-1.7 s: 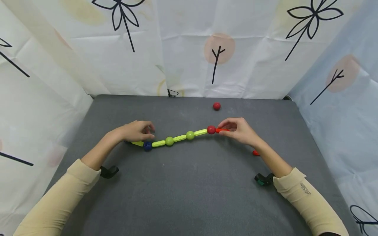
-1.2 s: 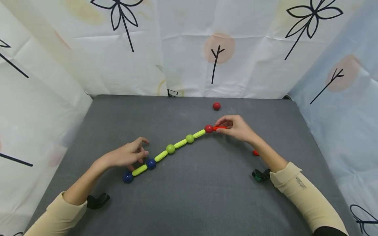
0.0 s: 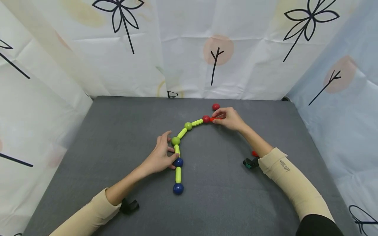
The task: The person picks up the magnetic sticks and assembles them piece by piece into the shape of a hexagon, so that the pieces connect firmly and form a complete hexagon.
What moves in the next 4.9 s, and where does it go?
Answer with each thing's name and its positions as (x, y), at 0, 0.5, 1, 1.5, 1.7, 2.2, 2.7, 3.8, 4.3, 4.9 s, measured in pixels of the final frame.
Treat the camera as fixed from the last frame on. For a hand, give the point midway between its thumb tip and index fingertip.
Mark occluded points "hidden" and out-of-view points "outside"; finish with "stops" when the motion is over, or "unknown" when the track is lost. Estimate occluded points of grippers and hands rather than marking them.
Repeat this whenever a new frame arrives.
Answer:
chain of magnetic sticks and balls: (182, 133) (182, 136) (182, 136) (182, 136) (181, 136) (180, 136) (179, 136) (175, 140) stops
red magnetic ball: (216, 107) (216, 107) (216, 107) (216, 107) (216, 107) (218, 107) (219, 114) (214, 116) stops
left hand: (174, 144) (182, 122) (206, 119) (210, 120) (208, 119) (207, 115) (206, 114) (213, 116) stops
right hand: (213, 120) (211, 120) (219, 120) (219, 105) (215, 105) (217, 107) (218, 115) (217, 115) (233, 124) (256, 151)

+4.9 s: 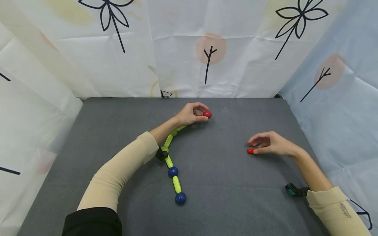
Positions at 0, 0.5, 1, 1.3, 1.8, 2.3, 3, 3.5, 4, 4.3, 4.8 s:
chain of magnetic sticks and balls: (169, 140) (168, 140) (168, 141) (168, 141) (168, 141) (168, 141) (180, 128) (167, 140) (164, 137) (165, 137) (167, 137)
red magnetic ball: (207, 115) (206, 114) (207, 114) (206, 115) (207, 115) (208, 118) (209, 126) (207, 125) (205, 124) (202, 125) (199, 128)
red magnetic stick: (252, 151) (250, 146) (228, 121) (217, 115) (217, 116) (218, 119) (216, 129) (213, 128) (211, 128) (207, 130) (205, 135)
left hand: (207, 115) (205, 115) (206, 115) (206, 115) (206, 115) (198, 117) (183, 148) (179, 168) (189, 157) (194, 150) (197, 146)
right hand: (251, 148) (250, 148) (227, 123) (217, 117) (215, 116) (216, 120) (217, 130) (214, 130) (212, 130) (207, 131) (204, 134)

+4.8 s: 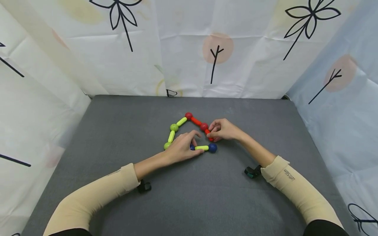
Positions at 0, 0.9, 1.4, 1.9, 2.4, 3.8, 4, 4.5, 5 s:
chain of magnetic sticks and balls: (172, 136) (171, 136) (173, 129) (181, 127) (185, 120) (194, 121) (192, 121) (193, 122) (184, 127)
red magnetic ball: (204, 127) (202, 127) (202, 126) (207, 126) (210, 125) (210, 141) stops
red magnetic stick: (209, 135) (207, 135) (207, 134) (210, 135) (211, 137) (206, 150) stops
left hand: (201, 145) (201, 142) (175, 123) (183, 122) (188, 115) (193, 124) (196, 129) (196, 136) (182, 127)
right hand: (208, 134) (207, 134) (210, 139) (212, 139) (204, 122) (212, 123) (210, 125) (207, 125) (204, 132)

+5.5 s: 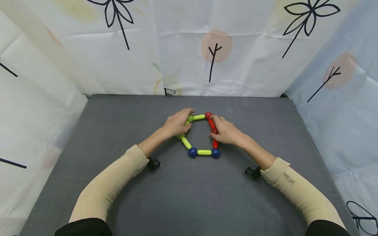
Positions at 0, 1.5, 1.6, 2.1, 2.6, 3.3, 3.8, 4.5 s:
chain of magnetic sticks and balls: (190, 119) (183, 124) (184, 124) (189, 118) (190, 114) (190, 115) (186, 120) (189, 121)
red magnetic ball: (216, 132) (215, 130) (217, 130) (218, 132) (219, 132) (219, 133) (220, 133) (221, 124)
left hand: (192, 118) (196, 143) (196, 144) (192, 114) (191, 113) (189, 115) (189, 117) (192, 123)
right hand: (209, 126) (211, 139) (211, 139) (207, 118) (209, 118) (207, 118) (208, 120) (213, 120)

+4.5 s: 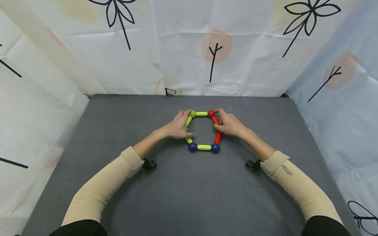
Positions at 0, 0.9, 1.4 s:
chain of magnetic sticks and balls: (189, 121) (191, 113) (191, 113)
left hand: (192, 122) (195, 134) (194, 134)
right hand: (214, 119) (212, 135) (212, 135)

